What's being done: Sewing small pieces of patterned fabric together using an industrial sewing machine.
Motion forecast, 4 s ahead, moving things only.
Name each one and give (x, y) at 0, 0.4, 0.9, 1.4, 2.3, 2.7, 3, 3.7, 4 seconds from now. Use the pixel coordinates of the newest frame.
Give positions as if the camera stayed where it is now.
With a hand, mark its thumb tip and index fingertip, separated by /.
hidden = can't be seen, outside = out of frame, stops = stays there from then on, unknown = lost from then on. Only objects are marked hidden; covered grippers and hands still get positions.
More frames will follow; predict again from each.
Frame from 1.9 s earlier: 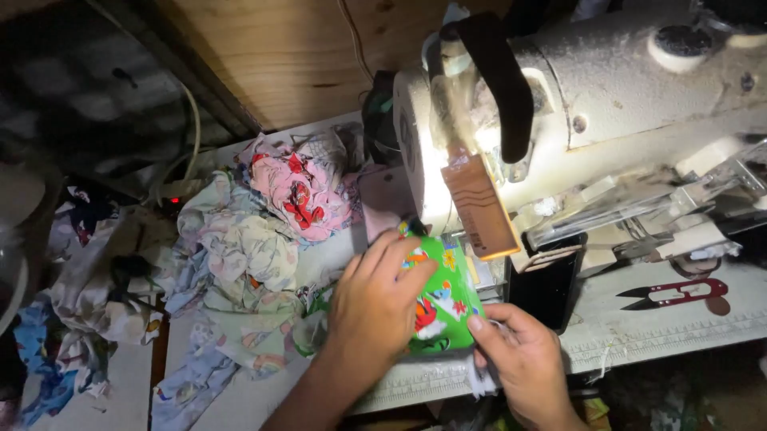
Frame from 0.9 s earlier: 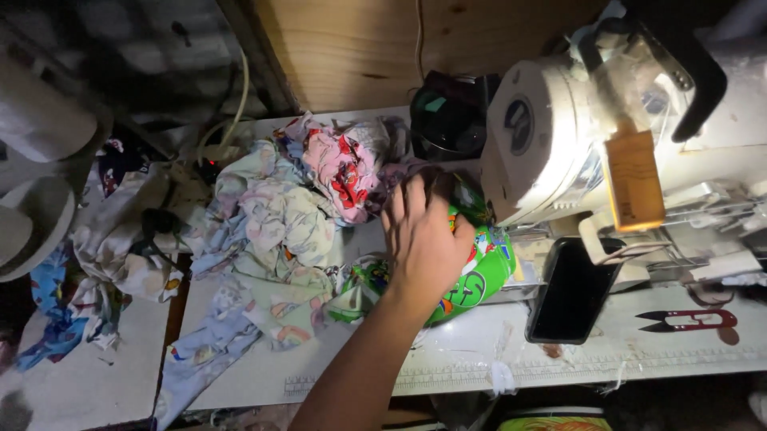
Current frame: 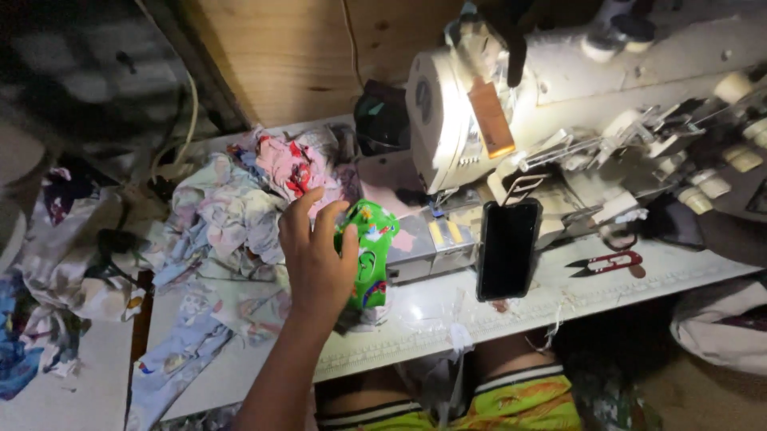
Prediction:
bright green cartoon-print fabric piece: (369, 249) (372, 250) (372, 241) (355, 256) (368, 288) (364, 290) (368, 292) (376, 286) (406, 312)
red thread snips: (608, 262) (602, 268) (436, 229) (427, 294) (460, 284) (460, 328) (475, 304) (465, 303) (520, 289)
left hand: (356, 227)/(350, 208) (380, 225)/(368, 236) (377, 247)/(364, 273) (389, 273)/(382, 297) (412, 282)/(410, 286) (415, 290)/(411, 296) (384, 283)/(402, 287) (413, 307)/(416, 313) (399, 310)/(390, 323)

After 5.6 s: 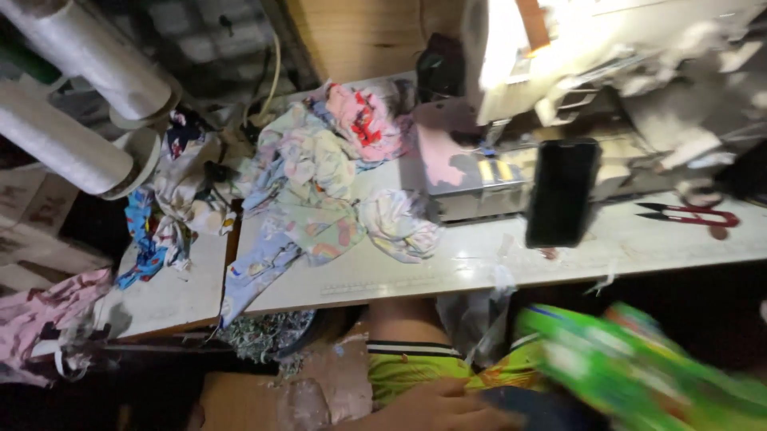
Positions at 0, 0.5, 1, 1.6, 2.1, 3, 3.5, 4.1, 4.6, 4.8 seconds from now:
pale green rainbow-print fabric piece: (318, 227) (318, 227) (286, 173) (358, 270) (348, 267) (360, 238) (389, 223) (393, 214) (386, 223) (380, 223)
red thread snips: (692, 215) (692, 215) (692, 215) (692, 215) (692, 215) (692, 215) (692, 215) (595, 243) (550, 264) (658, 242)
right hand: (650, 386)/(658, 369) (560, 328)/(525, 298) (471, 303)/(451, 291) (394, 304)/(418, 255) (475, 250)/(454, 225) (494, 296)/(491, 292) (572, 247)/(568, 240) (590, 253)/(585, 236) (539, 261)/(542, 262) (631, 236)/(635, 233)

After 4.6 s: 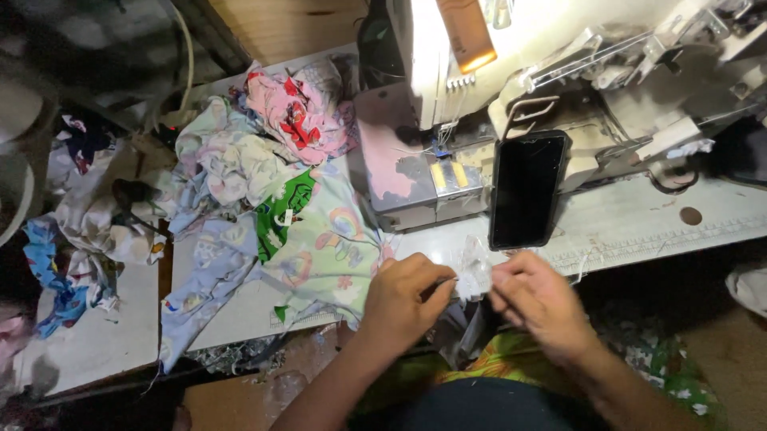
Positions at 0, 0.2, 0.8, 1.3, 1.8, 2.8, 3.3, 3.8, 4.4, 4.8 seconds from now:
pale green rainbow-print fabric piece: (330, 251) (322, 253) (324, 250) (317, 255) (331, 252) (332, 257) (323, 258) (324, 263) stops
red thread snips: (509, 287) (623, 250) (651, 219) stops
left hand: (453, 287)/(453, 284) (426, 340)/(432, 330) (405, 349)/(417, 339) (405, 350)/(416, 341) (417, 352)/(423, 337) (411, 322)/(411, 322) (385, 351)/(379, 353) (407, 368)/(403, 359) (387, 360)/(393, 355) (401, 369)/(396, 345)
right hand: (499, 281)/(502, 280) (595, 240)/(598, 237) (530, 253)/(533, 248) (468, 255)/(475, 251) (476, 323)/(480, 328) (475, 307)/(464, 325) (445, 341)/(450, 358) (446, 346)/(452, 366) (431, 359)/(433, 369) (433, 373)/(424, 348)

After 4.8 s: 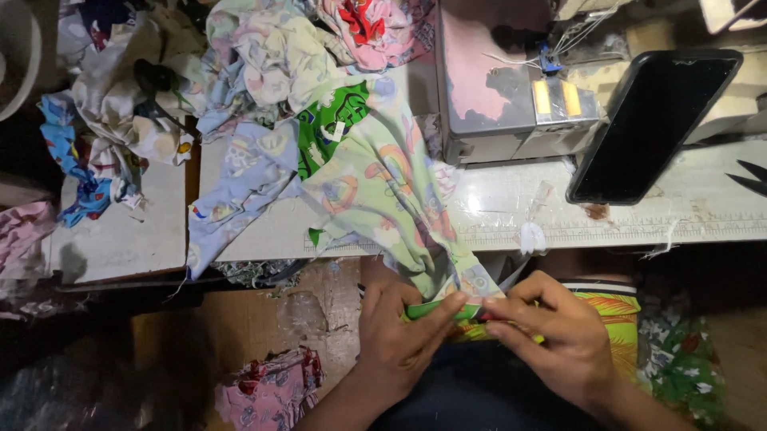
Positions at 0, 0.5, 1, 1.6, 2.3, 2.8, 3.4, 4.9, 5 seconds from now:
pale green rainbow-print fabric piece: (374, 186) (376, 178) (381, 192) (466, 151) (471, 133) (454, 108) (449, 125) (474, 157) (473, 152)
left hand: (452, 316)/(457, 291) (458, 306)/(460, 282) (458, 324)/(458, 294) (513, 53)/(489, 62) (531, 5)/outside (529, 2)/outside (541, 38)/(533, 60) (552, 120)/(535, 104) (533, 113)/(517, 91)
right hand: (491, 325)/(487, 298) (501, 300)/(495, 278) (544, 302)/(541, 284) (544, 134)/(521, 178) (547, 143)/(524, 167) (569, 101)/(524, 151) (564, 104)/(544, 57) (536, 198)/(523, 200) (531, 207)/(520, 198)

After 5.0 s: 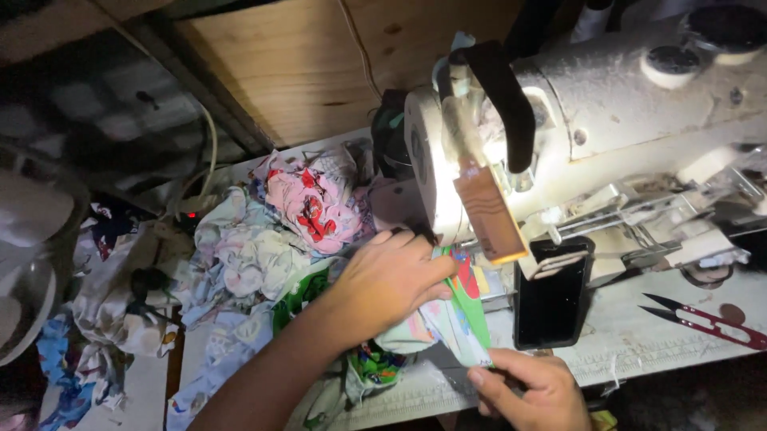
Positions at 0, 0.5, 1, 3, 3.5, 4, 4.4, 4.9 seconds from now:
pale green rainbow-print fabric piece: (413, 329) (390, 306) (442, 337) (404, 320) (349, 329) (397, 325) (373, 369) (375, 350)
red thread snips: (707, 322) (707, 322) (707, 322) (707, 322) (707, 322) (707, 322) (686, 311) (423, 281)
left hand: (451, 296)/(436, 277) (407, 240)/(397, 241) (444, 311)/(444, 312) (416, 238)/(415, 232) (445, 249)/(437, 254) (394, 206)/(390, 192) (388, 285)/(373, 268) (374, 287)/(368, 308)
right hand: (473, 373)/(465, 362) (457, 319)/(449, 299) (471, 379)/(472, 371) unknown

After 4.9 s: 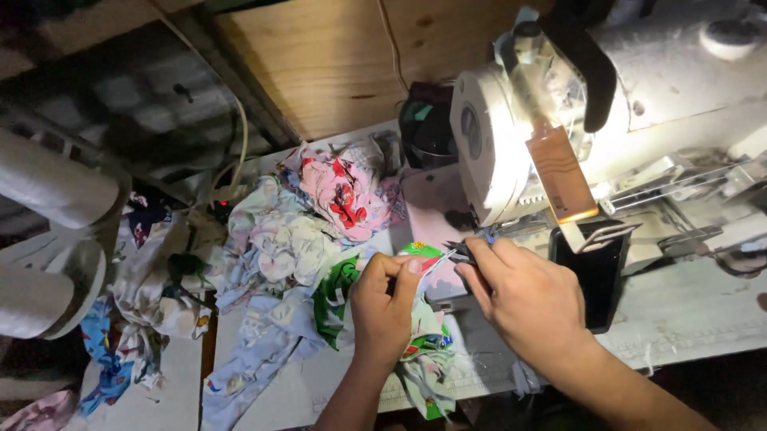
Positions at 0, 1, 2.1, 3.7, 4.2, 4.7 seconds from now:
pale green rainbow-print fabric piece: (413, 323) (388, 334) (379, 322) (423, 349) outside (362, 357)
red thread snips: (465, 254) (532, 338) (485, 345) (714, 334) stops
left hand: (412, 262)/(406, 284) (435, 326)/(434, 330) (464, 349)/(456, 351) (376, 295)/(376, 294) (325, 419)/(323, 390) (500, 389)/(498, 351)
right hand: (460, 264)/(471, 246) (496, 345)/(501, 294) (488, 352)/(496, 335) unknown

